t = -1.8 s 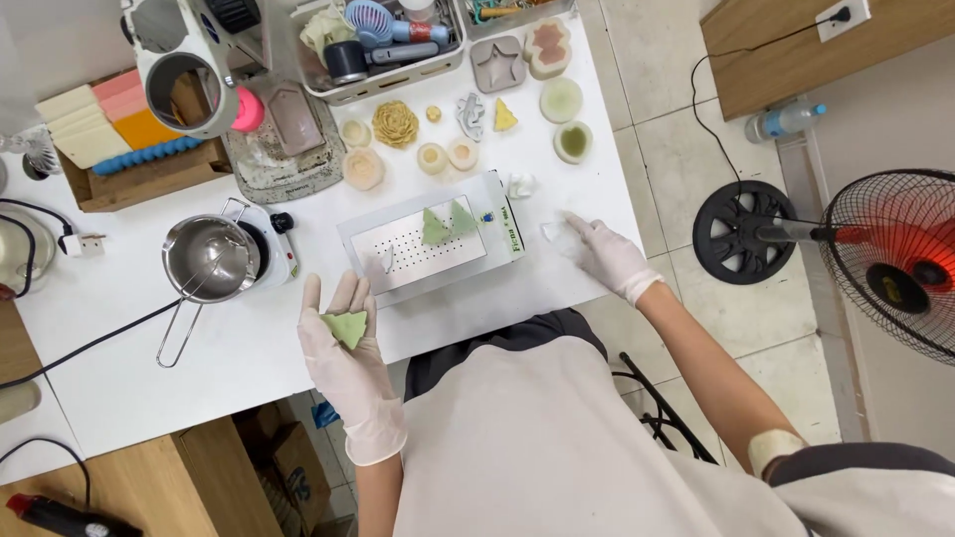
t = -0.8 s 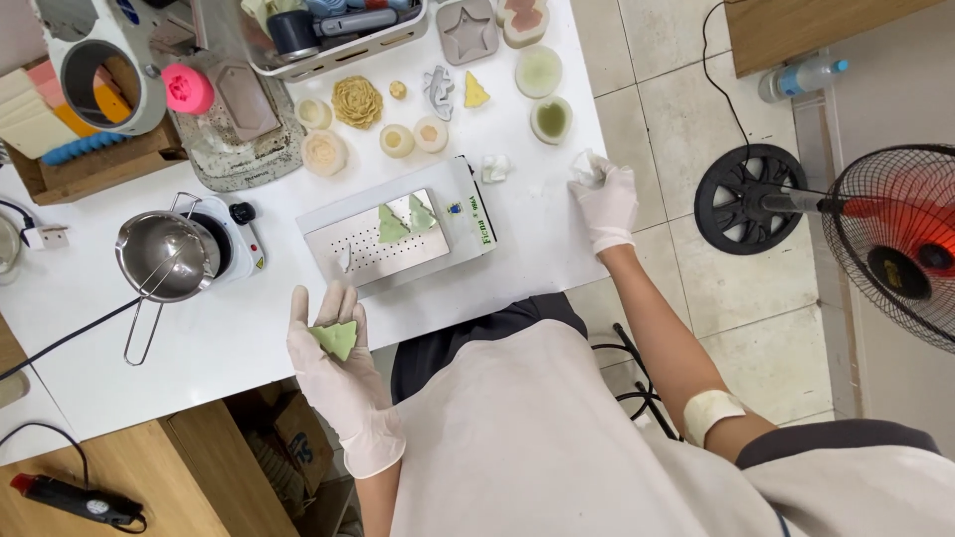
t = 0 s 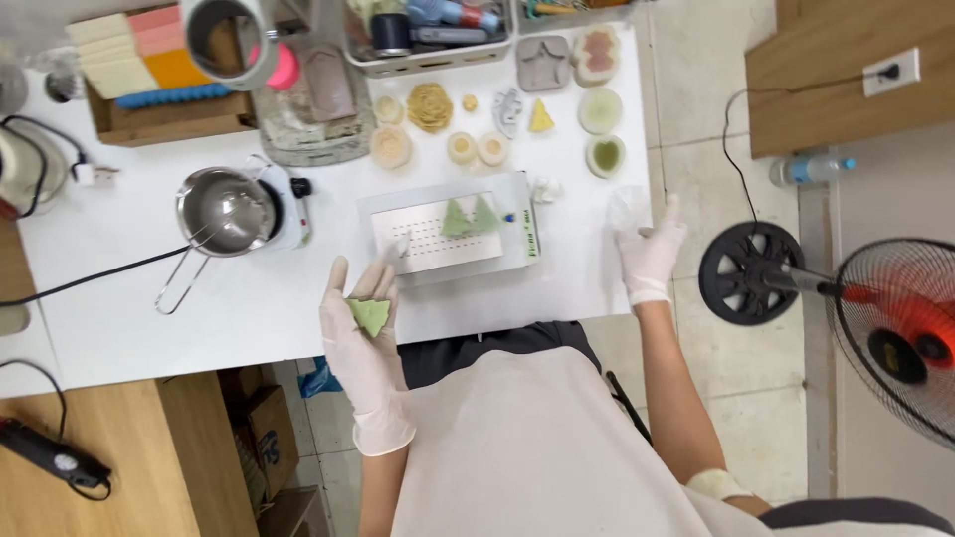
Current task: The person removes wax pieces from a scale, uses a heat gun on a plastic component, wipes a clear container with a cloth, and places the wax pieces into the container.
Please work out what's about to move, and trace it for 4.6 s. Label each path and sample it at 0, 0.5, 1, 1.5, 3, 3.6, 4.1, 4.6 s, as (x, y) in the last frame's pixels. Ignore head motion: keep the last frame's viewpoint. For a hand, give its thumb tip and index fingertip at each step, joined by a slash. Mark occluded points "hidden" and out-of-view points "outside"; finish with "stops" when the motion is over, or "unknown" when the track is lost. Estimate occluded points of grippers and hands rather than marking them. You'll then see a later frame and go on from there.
green tree-shaped wax piece: (370, 315) (241, 324) (124, 354) (138, 307) (459, 278) (453, 242) (419, 250) (417, 248)
clear plastic tree mold shell: hidden hidden hidden hidden hidden (456, 244) (420, 257) (419, 254)
left hand: (322, 296)/(335, 261) (189, 308)/(226, 267) (75, 335)/(116, 300) (84, 274)/(144, 238) (418, 252)/(459, 209) (357, 240)/(405, 193) (373, 223)/(424, 196) (370, 227)/(427, 194)
right hand: (611, 233)/(673, 196) (323, 193)/(312, 153) (301, 140)/(294, 117) (361, 248)/(367, 202) (477, 286)/(489, 242) (456, 277)/(465, 229) (404, 284)/(392, 233) (407, 267)/(411, 219)

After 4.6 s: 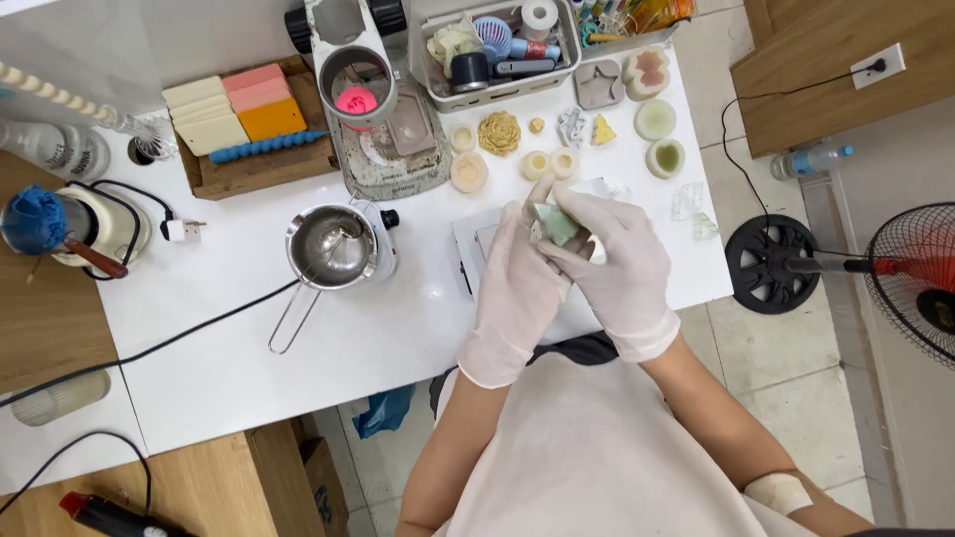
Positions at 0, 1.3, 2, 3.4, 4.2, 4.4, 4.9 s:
green tree-shaped wax piece: (557, 224) (568, 233) (550, 232) (548, 236) (555, 264) (564, 268) (581, 279)
clear plastic tree mold shell: (558, 230) (568, 239) (552, 238) (552, 242) (558, 272) (566, 275) (581, 285)
left hand: (508, 212)/(547, 183) (513, 216)/(546, 189) (502, 219)/(540, 191) (511, 211)/(543, 188) (597, 290)/(554, 224) (611, 294)/(577, 229) (616, 303)/(589, 243)
right hand: (548, 242)/(574, 188) (545, 254)/(568, 204) (548, 261)/(574, 208) (539, 253)/(553, 206) (674, 137)/(605, 86) (680, 132)/(599, 84) (683, 109)/(614, 69)

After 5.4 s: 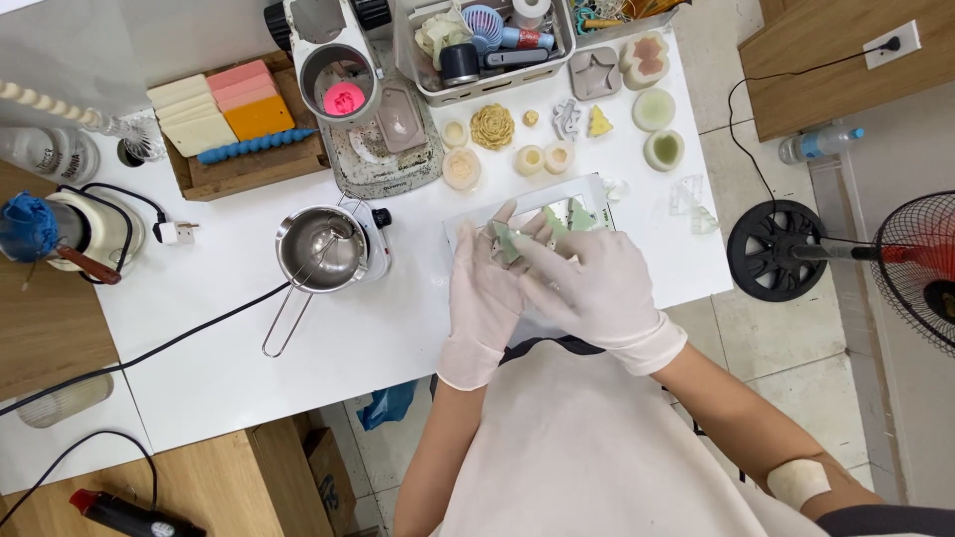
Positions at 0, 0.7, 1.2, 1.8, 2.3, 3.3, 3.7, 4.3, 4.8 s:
green tree-shaped wax piece: (506, 242) (517, 235) (532, 234) (529, 234) (524, 246) (519, 247) (514, 242) (514, 247) (520, 247)
clear plastic tree mold shell: (506, 248) (517, 241) (534, 240) (530, 241) (522, 251) (521, 253) (518, 249) (519, 252) (527, 251)
left hand: (464, 226)/(513, 204) (470, 225)/(516, 201) (468, 220)/(515, 193) (484, 223)/(525, 197) (475, 232)/(515, 209) (478, 227)/(525, 203) (479, 226)/(521, 200) (524, 261)/(515, 214) (525, 265)/(511, 233)
right hand: (541, 274)/(528, 245) (508, 266)/(524, 214) (515, 256)/(534, 210) (519, 260)/(533, 219) (525, 270)/(549, 218) (511, 278)/(527, 233) (507, 273)/(524, 226) (540, 266)/(523, 239) (533, 272)/(533, 245)

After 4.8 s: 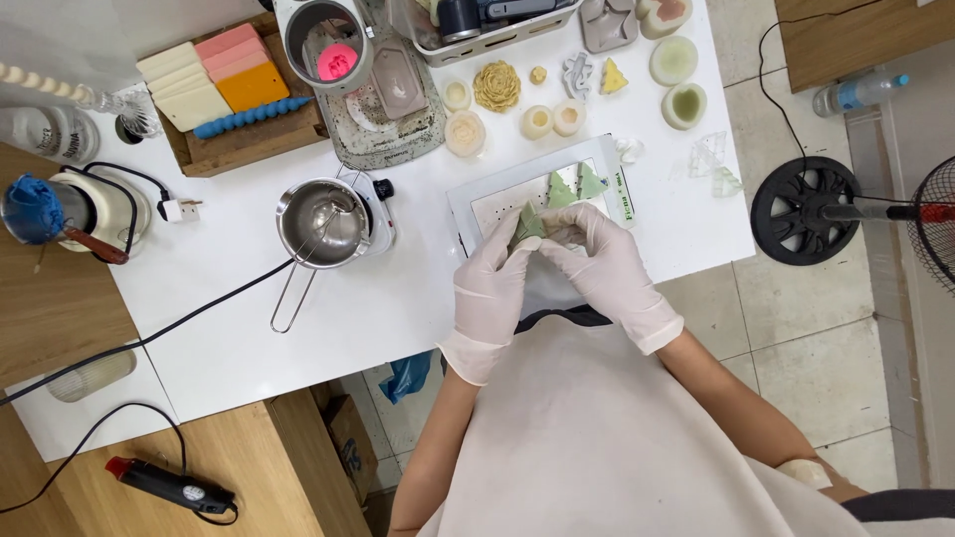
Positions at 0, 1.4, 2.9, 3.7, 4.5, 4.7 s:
green tree-shaped wax piece: (528, 225) (555, 212) (567, 188) (549, 200) (494, 233) (528, 219)
clear plastic tree mold shell: (536, 230) (559, 196) (577, 181) (602, 162) (590, 227) (624, 224)
left hand: (533, 245)/(519, 211) (455, 223)/(491, 191) (555, 210)/(548, 216) (530, 211)/(537, 226) (489, 236)/(478, 241) (520, 217)/(512, 223)
right hand: (542, 251)/(541, 223) (599, 185)/(536, 181) (597, 215)/(576, 153) (635, 184)/(595, 138) (578, 257)/(589, 207) (614, 249)/(628, 207)

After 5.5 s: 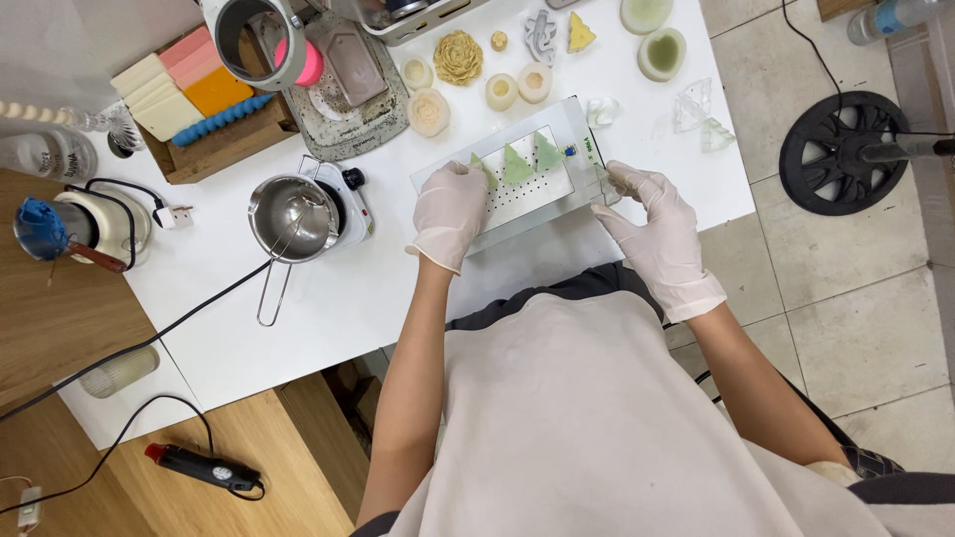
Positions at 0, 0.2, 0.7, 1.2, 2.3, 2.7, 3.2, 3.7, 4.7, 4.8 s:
clear plastic tree mold shell: (601, 185) (597, 184) (626, 193) (680, 201) hidden hidden hidden hidden hidden hidden
yellow tree-shaped wax piece in clear mold: (580, 34) (580, 34) (580, 34) (580, 34) (580, 34) (595, 46) (512, 136) (484, 170) (486, 163) (479, 166)
left hand: (478, 164)/(474, 183) (477, 168)/(476, 187) (488, 200)/(462, 207) (480, 224)/(452, 232) (457, 202)/(436, 203) (411, 241)/(391, 240) (534, 182)/(467, 98) (512, 196)/(456, 133) (432, 175)/(462, 114) (424, 173)/(465, 113)
right hand: (597, 212)/(612, 164) (591, 211)/(604, 165) (655, 187)/(617, 172) (704, 192)/(689, 200) (601, 88)/(624, 38) (579, 61)/(600, 37) (530, 179)/(519, 116) (503, 204)/(491, 156) (480, 195)/(493, 137) (478, 197)/(485, 136)

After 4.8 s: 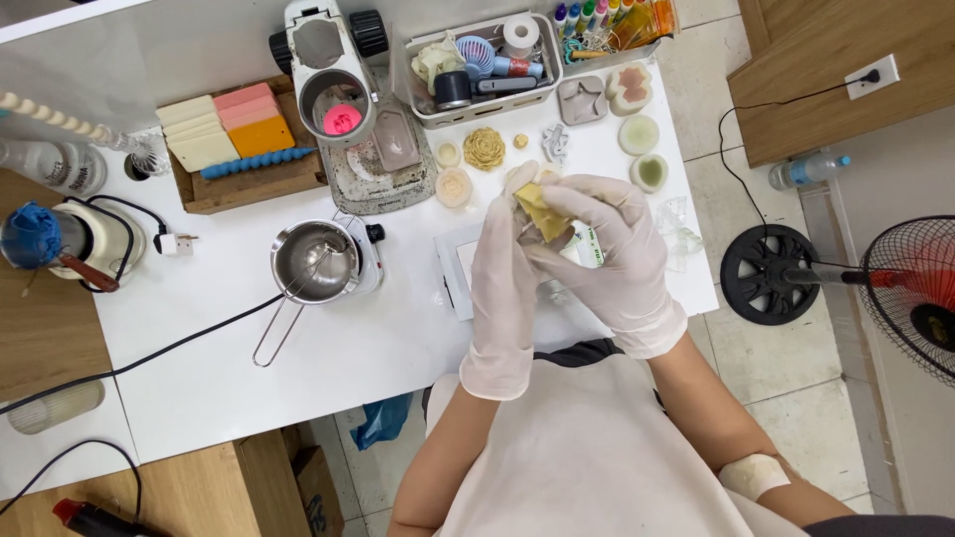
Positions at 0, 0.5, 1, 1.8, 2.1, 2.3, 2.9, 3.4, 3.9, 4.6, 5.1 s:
yellow tree-shaped wax piece in clear mold: (543, 212) (515, 209) (520, 230) (546, 212) (549, 213) (533, 226) (512, 222) (512, 220) (527, 220) (531, 233) (541, 248)
left hand: (501, 212)/(529, 170) (505, 211)/(508, 171) (470, 211)/(501, 154) (478, 216)/(534, 187) (474, 211)/(518, 168) (513, 216)/(519, 173) (462, 208)/(514, 173) (476, 213)/(510, 172) (513, 220)/(526, 189) (524, 250)/(506, 200) (535, 275)/(517, 224)
right hand: (535, 238)/(561, 186) (522, 236)/(544, 185) (517, 254)/(533, 199) (523, 250)/(549, 201) (539, 229)/(579, 191) (524, 257)/(538, 201) (527, 262)/(521, 223) (541, 233)/(533, 194) (556, 221)/(546, 190) (542, 256)/(545, 210) (537, 269)/(562, 225)

